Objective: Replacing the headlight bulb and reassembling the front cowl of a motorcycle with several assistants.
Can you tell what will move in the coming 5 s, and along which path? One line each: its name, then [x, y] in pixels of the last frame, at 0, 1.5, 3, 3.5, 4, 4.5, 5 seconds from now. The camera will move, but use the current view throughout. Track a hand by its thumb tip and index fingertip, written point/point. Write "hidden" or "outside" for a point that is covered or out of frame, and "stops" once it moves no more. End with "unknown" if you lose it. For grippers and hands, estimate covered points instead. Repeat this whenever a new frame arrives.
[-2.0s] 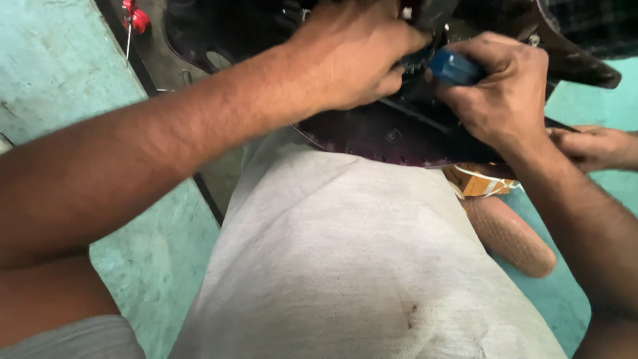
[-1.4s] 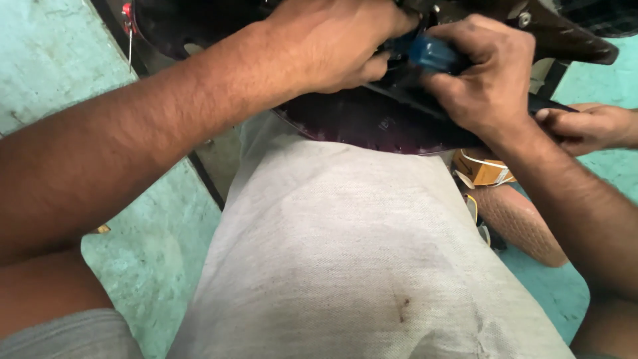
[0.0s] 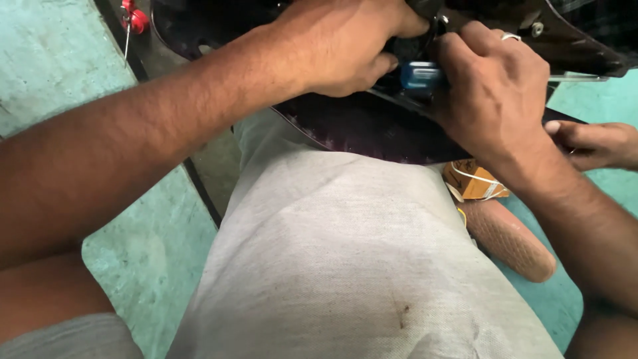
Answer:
blue-handled screwdriver: [478, 77] [420, 117] [400, 102] stops
ring-shaped metal bracket: [424, 8] hidden [421, 26] [424, 19] [425, 20] [420, 21] [417, 18]
round black bulb socket: [411, 48] [403, 54] [402, 57] stops
left hand: [394, 62]/[418, 31] [392, 66]/[416, 30] [391, 74]/[418, 38] [391, 73]/[414, 45] [390, 80]/[417, 52] [391, 79]/[414, 49] [392, 76]/[410, 48]
right hand: [438, 78]/[446, 59] [367, 130]/[363, 102] [455, 89]/[462, 65] [435, 94]/[443, 68] [483, 98]/[477, 74] [450, 137]/[444, 121] [444, 165]/[439, 156]

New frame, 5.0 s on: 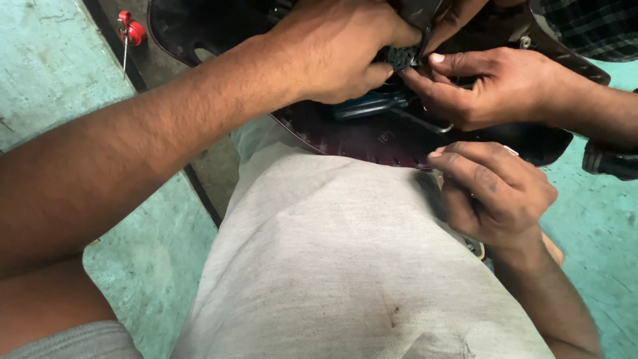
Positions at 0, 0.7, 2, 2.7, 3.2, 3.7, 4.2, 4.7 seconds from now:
ring-shaped metal bracket: [413, 15] [412, 18] [416, 18] [418, 31] [425, 35] [423, 41] hidden hidden
left hand: [388, 74]/[406, 45] [387, 76]/[408, 49] [391, 73]/[411, 42] [394, 76]/[414, 46] [396, 81]/[413, 48] [403, 87]/[411, 47] [403, 82]/[413, 41] [403, 82]/[387, 47]
right hand: [441, 162]/[437, 153] [442, 163]/[431, 147] [413, 117]/[430, 50] [433, 107]/[434, 47] [449, 87]/[439, 53] [433, 51]/[436, 40] [424, 52]/[421, 68] [422, 55]/[418, 70]

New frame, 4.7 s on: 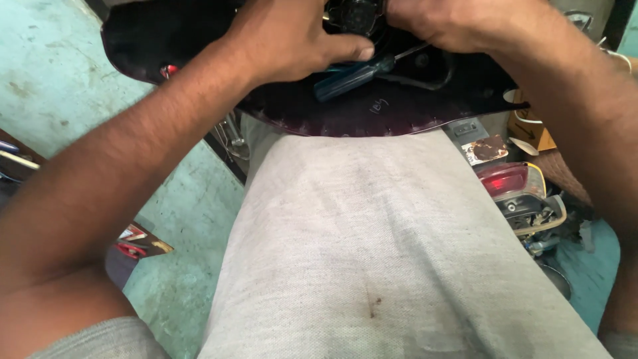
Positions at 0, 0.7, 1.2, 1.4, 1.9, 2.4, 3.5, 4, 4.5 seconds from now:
maroon and black headlight cowl: [349, 28] [348, 26] [351, 24] [360, 18] [374, 22] [400, 27] [412, 11] outside outside
left hand: [365, 46]/[341, 13] [366, 42]/[334, 27] [370, 43]/outside [369, 44]/outside [365, 12]/outside [369, 12]/outside [383, 50]/[386, 15] [386, 36]/outside [385, 34]/outside
right hand: [395, 7]/[399, 24] [387, 2]/[396, 35] [399, 52]/[392, 17] [393, 59]/[387, 4] [409, 60]/[411, 20] [416, 72]/[407, 27] [420, 80]/[410, 21] [399, 23]/[395, 24] [392, 22]/[396, 21]

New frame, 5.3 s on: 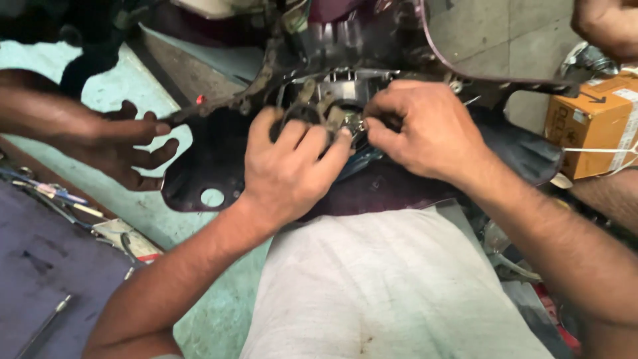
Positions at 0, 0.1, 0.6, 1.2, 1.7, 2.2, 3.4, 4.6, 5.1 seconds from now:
maroon and black headlight cowl: [359, 118] [359, 112] [358, 113] [360, 113] [351, 121] [364, 133] [388, 142] [369, 135] [364, 137]
ring-shaped metal bracket: [311, 120] [306, 115] [308, 121] [305, 124] [295, 114] [304, 108] [306, 159] hidden [284, 161]
left hand: [346, 148]/[347, 132] [347, 147]/[343, 129] [340, 146]/[347, 121] [345, 146]/[343, 125] [340, 145]/[341, 122] [343, 147]/[347, 126] [341, 139]/[344, 121] [331, 139]/[319, 129] [333, 132]/[315, 107]
right hand: [370, 127]/[373, 114] [367, 127]/[370, 115] [373, 133]/[374, 118] [373, 135]/[367, 117] [364, 132]/[359, 112] [545, 190]/[571, 164] [490, 165]/[489, 125] [337, 163]/[324, 162] [339, 159]/[320, 158]

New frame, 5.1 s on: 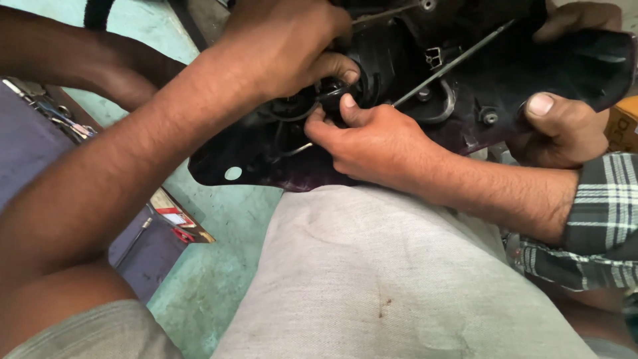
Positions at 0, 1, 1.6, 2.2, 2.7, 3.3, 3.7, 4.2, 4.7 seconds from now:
maroon and black headlight cowl: [389, 80] [388, 76] [389, 77] [392, 79] [392, 76] [349, 86] [348, 78] [353, 81] [373, 89]
left hand: [352, 71]/[333, 40] [363, 71]/[342, 56] [332, 85]/[336, 73] [347, 80]/[346, 58] [336, 83]/[331, 61] [309, 145]/[311, 68] [307, 114]/[309, 78] [313, 109]/[320, 88] [323, 102]/[337, 79]
right hand: [357, 109]/[336, 106] [362, 116]/[342, 107] [354, 114]/[341, 104] [359, 112]/[338, 108] [355, 106]/[333, 105] [367, 110]/[337, 114] [377, 103]/[354, 112] [361, 108]/[381, 84] [409, 76]/[397, 67]

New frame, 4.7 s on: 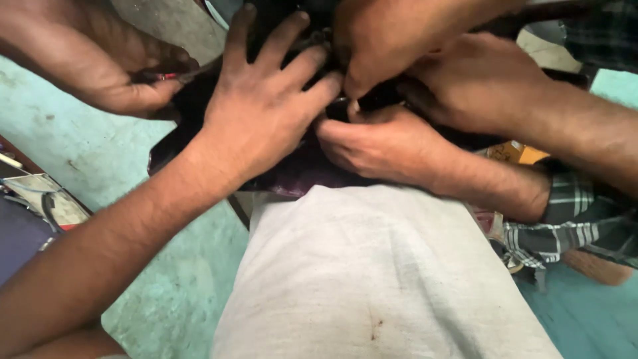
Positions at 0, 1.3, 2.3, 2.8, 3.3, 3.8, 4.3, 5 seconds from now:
maroon and black headlight cowl: [359, 95] [369, 101] [372, 98] [379, 98] [381, 98] [375, 95] [371, 103] [378, 105]
ring-shaped metal bracket: hidden hidden hidden hidden hidden [310, 49] [294, 46] hidden
left hand: [308, 103]/[326, 80] [315, 133]/[335, 81] [318, 129]/[342, 80] [315, 135]/[348, 79] [322, 117]/[345, 83] [322, 133]/[355, 90] [346, 119]/[357, 90] [350, 114]/[338, 103]
right hand: [394, 86]/[377, 76] [384, 99]/[383, 92] [380, 94]/[376, 87] [395, 97]/[388, 89] [393, 98]/[386, 91] [466, 208]/[460, 104] [523, 159]/[522, 150] [623, 113]/[605, 59]

